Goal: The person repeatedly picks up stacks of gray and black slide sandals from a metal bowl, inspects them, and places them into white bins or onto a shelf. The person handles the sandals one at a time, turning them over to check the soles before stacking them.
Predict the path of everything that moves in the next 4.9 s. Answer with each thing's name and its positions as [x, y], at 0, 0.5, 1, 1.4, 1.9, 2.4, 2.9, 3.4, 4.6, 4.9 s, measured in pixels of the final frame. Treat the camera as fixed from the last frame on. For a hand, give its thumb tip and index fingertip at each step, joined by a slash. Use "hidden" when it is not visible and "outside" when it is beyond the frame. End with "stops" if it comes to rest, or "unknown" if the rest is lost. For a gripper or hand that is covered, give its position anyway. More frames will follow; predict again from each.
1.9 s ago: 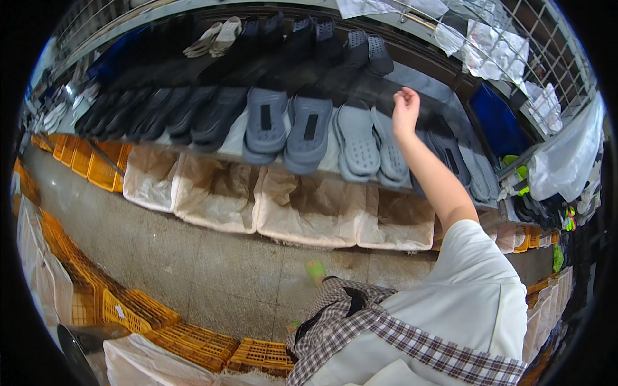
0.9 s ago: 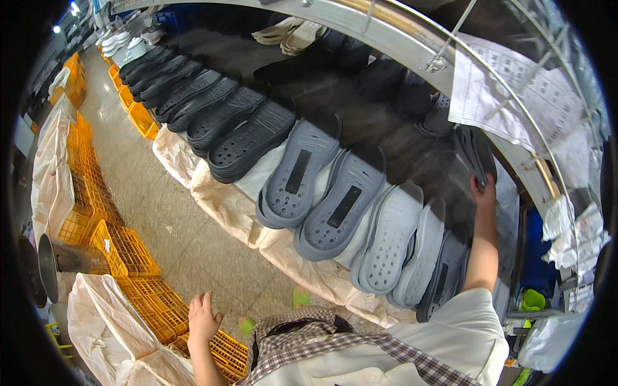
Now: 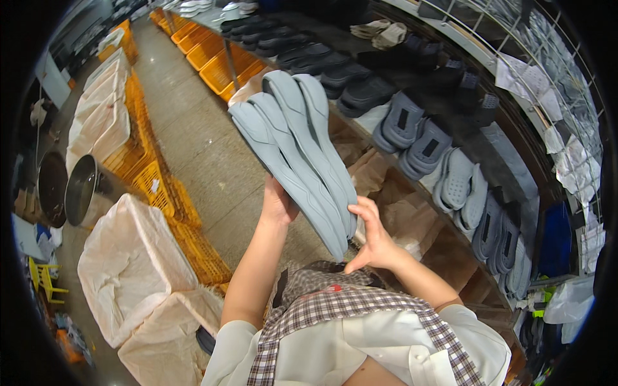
stack of light gray soles: [301, 154] [286, 183] [291, 200] [293, 204] [318, 205] [320, 214] [320, 217] [330, 220] [288, 220] [279, 232]
single light gray sole: [473, 198] [473, 198] [473, 198] [473, 198] [473, 198] [473, 198] [473, 198] [473, 198] [444, 191] [307, 227]
left hand: [276, 167]/[297, 153] [277, 180]/[303, 170] [280, 188]/[299, 180] [283, 191]/[301, 185] [292, 198]/[310, 188] [292, 210]/[313, 203] [299, 215]/[323, 211] [309, 201]/[329, 194] [281, 213]/[312, 204] [272, 226]/[291, 215]
right hand: [340, 267]/[353, 202] [318, 228]/[325, 177] [316, 208]/[317, 176] [318, 204]/[314, 180] [346, 205]/[341, 182] [355, 233]/[346, 200] [356, 245]/[348, 202] [364, 240]/[357, 211] [454, 220]/[463, 208] [315, 235]/[323, 214]

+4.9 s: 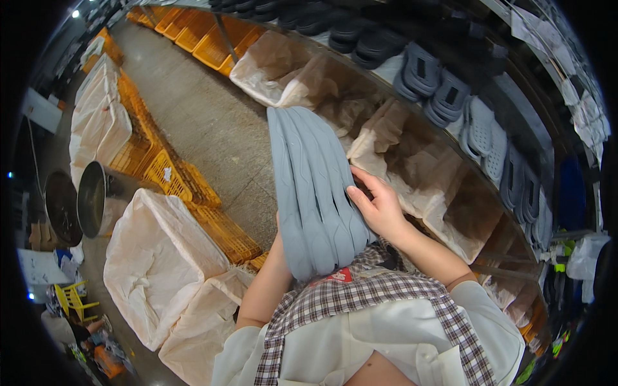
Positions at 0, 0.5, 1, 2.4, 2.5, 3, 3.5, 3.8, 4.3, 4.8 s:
stack of light gray soles: [311, 193] [317, 175] [319, 207] hidden hidden hidden hidden hidden hidden hidden
stack of light gray soles: [493, 60] [493, 60] [493, 60] [493, 60] [493, 60] [493, 60] [471, 64] [497, 80] [453, 77] [253, 91]
left hand: [303, 187]/[320, 173] [306, 173]/[268, 176] [290, 238]/[280, 211] [209, 259]/[203, 260] [189, 257]/[182, 258] [216, 166]/[198, 158] [297, 173]/[287, 147] [297, 179]/[289, 157] [333, 127]/[329, 99] [241, 99]/[267, 87]
right hand: [350, 190]/[354, 168] [325, 160]/[314, 166] [298, 197]/[294, 210] [287, 205]/[291, 203] [277, 186]/[281, 183] [482, 65]/[487, 62] [485, 64]/[484, 70] [505, 86]/[502, 88] [495, 131]/[484, 121] [313, 178]/[306, 111]

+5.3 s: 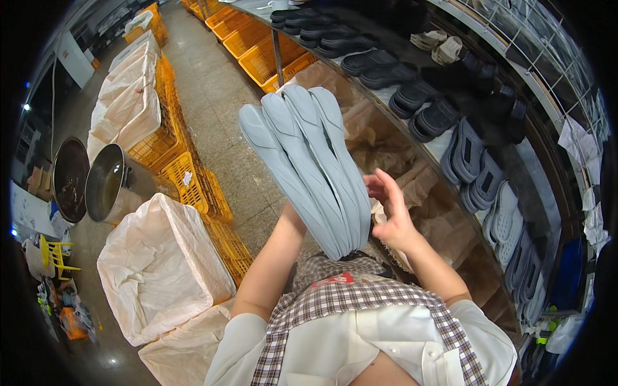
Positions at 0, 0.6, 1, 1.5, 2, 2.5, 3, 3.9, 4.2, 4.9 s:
stack of light gray soles: [309, 164] [330, 167] [347, 200] [347, 207] [345, 208] [340, 214] [347, 198] [153, 286] [164, 270] [191, 278]
single light gray sole: [502, 212] [502, 212] [502, 212] [502, 212] [502, 212] [502, 212] [522, 206] hidden hidden hidden
left hand: [314, 168]/[337, 160] [326, 173]/[339, 162] [318, 190]/[328, 182] [322, 201]/[335, 194] [328, 203]/[347, 199] [319, 201]/[334, 200] [335, 203]/[351, 200] [147, 295]/[148, 289] [167, 272]/[147, 275] [218, 284]/[199, 279]
right hand: [369, 232]/[374, 172] [358, 213]/[363, 172] [387, 199]/[370, 185] [371, 245]/[369, 204] [372, 249]/[371, 209] [466, 206]/[472, 195] [522, 224]/[522, 220] [300, 247]/[296, 243] [304, 261]/[303, 257] [303, 264]/[304, 260]

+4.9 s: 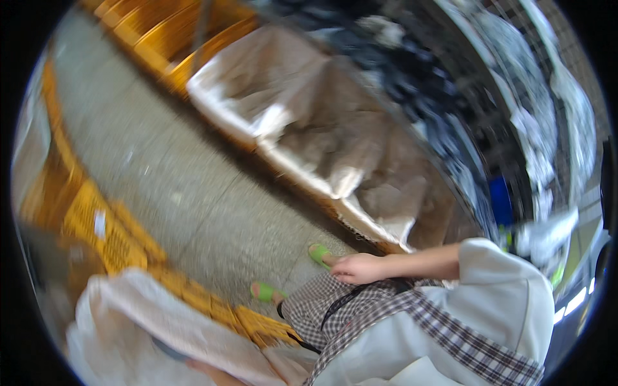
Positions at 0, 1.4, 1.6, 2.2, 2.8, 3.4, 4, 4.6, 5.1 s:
stack of light gray soles: [172, 349] hidden hidden [189, 362] stops
stack of dark blue-gray soles: hidden [453, 104] [463, 115] [463, 133] [406, 209] [420, 212] [425, 190] [430, 218] [426, 221]
left hand: [205, 340]/[178, 344] [340, 230]/[330, 196] [340, 223]/[329, 190] [447, 192]/[418, 154] [376, 209]/[370, 179] [409, 203]/[396, 181] [434, 211]/[415, 185] [437, 222]/[420, 203] [415, 222]/[404, 205]
right hand: [340, 281]/[333, 275] [457, 116]/[453, 118] [473, 131]/[466, 130] [493, 189]/[476, 175] [446, 268]/[466, 215] [473, 247]/[453, 191] [447, 226]/[433, 176] [446, 195]/[453, 183] [461, 226]/[438, 195]

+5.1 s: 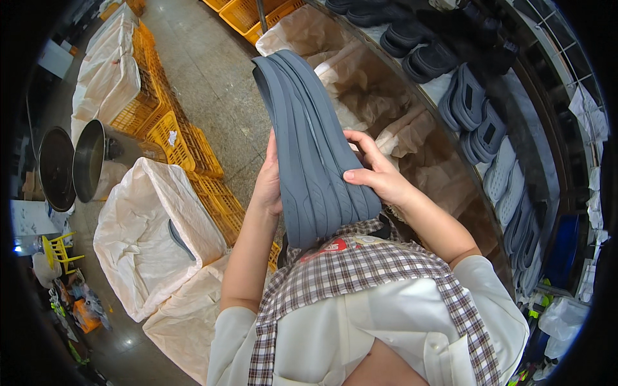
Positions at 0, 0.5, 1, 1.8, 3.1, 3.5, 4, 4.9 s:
stack of dark blue-gray soles: [311, 154] [307, 156] [311, 162] [284, 166] [267, 173] [272, 182] [235, 161] [94, 160]
single dark blue-gray sole: [489, 132] [489, 132] [489, 132] [512, 133] hidden hidden hidden hidden
left hand: [287, 146]/[302, 135] [291, 149]/[313, 146] [293, 154]/[314, 153] [278, 183]/[292, 180] [243, 168]/[236, 160] [213, 185]/[215, 153] [202, 201]/[201, 186] [93, 186]/[84, 184]
right hand: [348, 173]/[341, 133] [351, 174]/[340, 134] [351, 176]/[341, 139] [512, 154]/[505, 149] [280, 156]/[276, 140] [274, 156]/[266, 172] [228, 108]/[227, 118] [244, 111]/[248, 117]

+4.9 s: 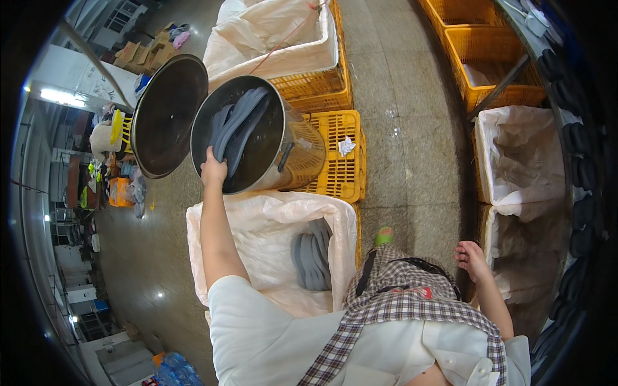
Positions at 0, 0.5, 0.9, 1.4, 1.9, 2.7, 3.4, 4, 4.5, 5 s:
stack of dark blue-gray soles: [238, 125] [240, 124] [236, 130] [207, 128] [361, 56] [489, 373] [474, 344] [473, 348] [472, 353] [472, 353]
left hand: [223, 160]/[209, 147] [226, 161]/[219, 143] [210, 156]/[208, 136] [171, 172]/[172, 147] [342, 100]/[340, 93] [494, 360]/[500, 354] [473, 323]/[479, 330] [472, 337]/[480, 337] [487, 378]/[484, 379] unknown
right hand: [465, 242]/[462, 245] [458, 245]/[456, 246] [459, 257]/[457, 257] [455, 263]/[453, 262] [466, 313]/[461, 310] [399, 359]/[397, 354] [423, 331]/[424, 328] [420, 335]/[420, 331] [430, 355]/[429, 353] [447, 354]/[445, 353]

